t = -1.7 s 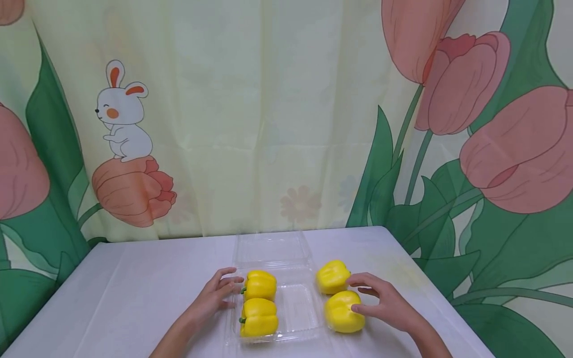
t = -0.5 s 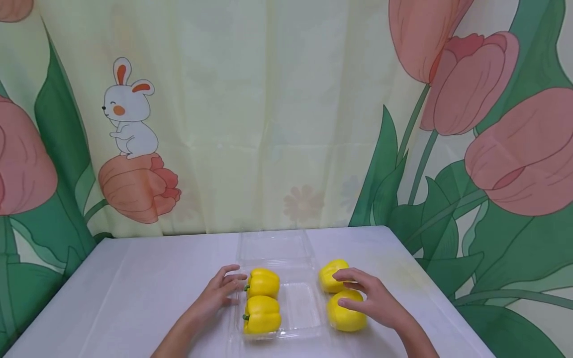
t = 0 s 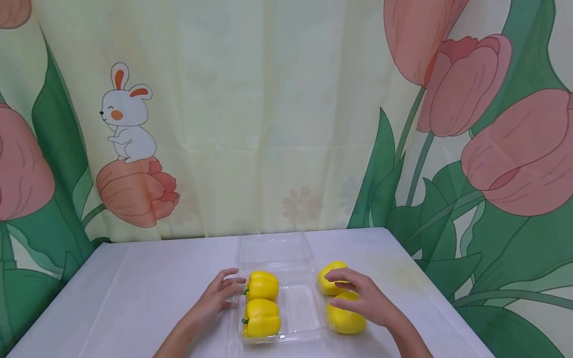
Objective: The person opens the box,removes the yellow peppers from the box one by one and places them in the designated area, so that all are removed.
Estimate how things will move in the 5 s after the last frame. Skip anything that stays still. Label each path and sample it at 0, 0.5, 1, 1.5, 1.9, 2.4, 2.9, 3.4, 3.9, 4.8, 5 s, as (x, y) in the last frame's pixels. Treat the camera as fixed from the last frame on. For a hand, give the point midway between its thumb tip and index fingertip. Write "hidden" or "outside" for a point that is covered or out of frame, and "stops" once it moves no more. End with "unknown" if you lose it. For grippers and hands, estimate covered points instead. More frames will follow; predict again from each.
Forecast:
right hand: (331, 290) (322, 287) (314, 286) (309, 285) (303, 284) (298, 285) (295, 285) (291, 287) (289, 285) (281, 284) (281, 284)

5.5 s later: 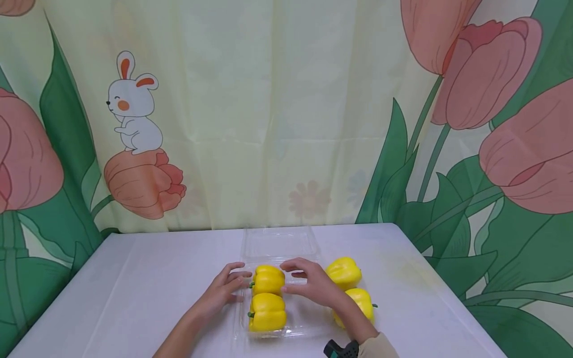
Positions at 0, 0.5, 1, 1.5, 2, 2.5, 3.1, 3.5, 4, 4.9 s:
right hand: (283, 279) (280, 277) (277, 277) (275, 278) (274, 279) (277, 279) (274, 278) (271, 278) (270, 279) (276, 270)

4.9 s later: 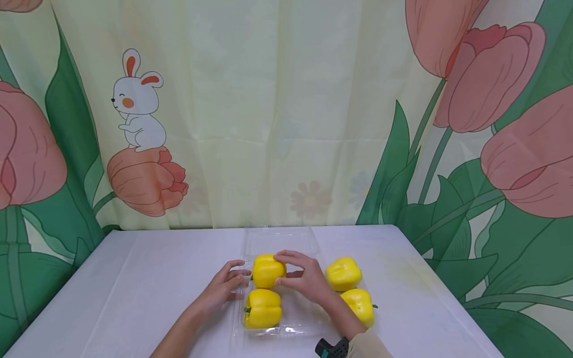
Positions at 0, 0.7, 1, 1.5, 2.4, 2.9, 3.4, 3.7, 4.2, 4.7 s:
yellow bell pepper: (269, 271) (274, 269) (280, 267) (286, 266) (297, 265) (306, 263) (313, 263) (317, 262) (322, 258) (328, 256)
right hand: (277, 269) (283, 266) (288, 266) (295, 265) (306, 265) (315, 264) (323, 264) (326, 262) (333, 258) (339, 257)

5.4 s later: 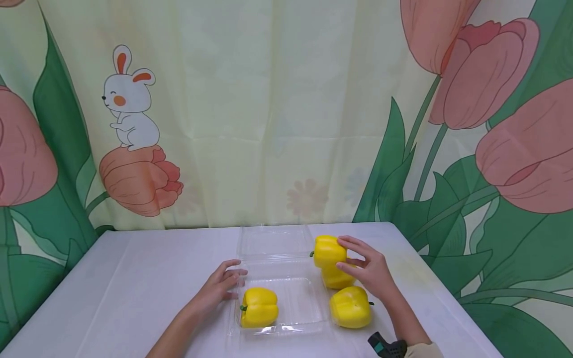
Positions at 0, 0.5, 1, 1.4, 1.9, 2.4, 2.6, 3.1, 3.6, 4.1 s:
yellow bell pepper: (330, 252) (336, 250) (342, 250) (345, 249) (351, 249) (354, 250) (355, 250) (359, 251) (367, 250) (372, 253)
right hand: (341, 252) (347, 249) (353, 249) (357, 249) (363, 249) unknown

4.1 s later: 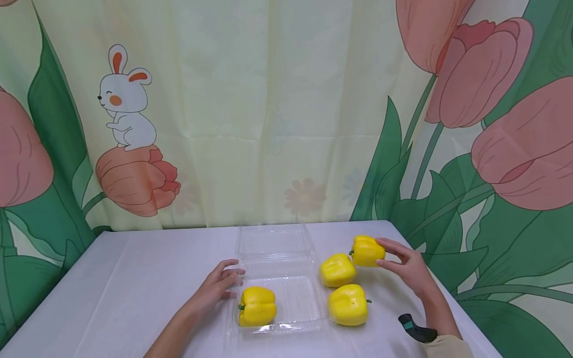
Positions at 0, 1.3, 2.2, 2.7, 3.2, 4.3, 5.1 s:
yellow bell pepper: (369, 252) (370, 262) (370, 266) stops
right hand: (381, 250) (380, 260) (380, 264) (383, 261) (384, 259) (382, 255) (370, 253)

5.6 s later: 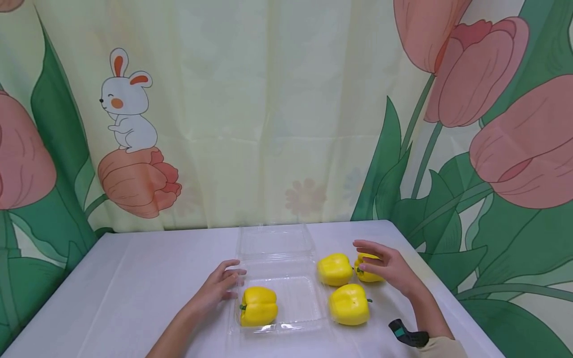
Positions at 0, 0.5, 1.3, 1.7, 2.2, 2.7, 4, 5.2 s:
right hand: (361, 254) (356, 254) (342, 257) (335, 256) (330, 256) (327, 257) (316, 260) unknown

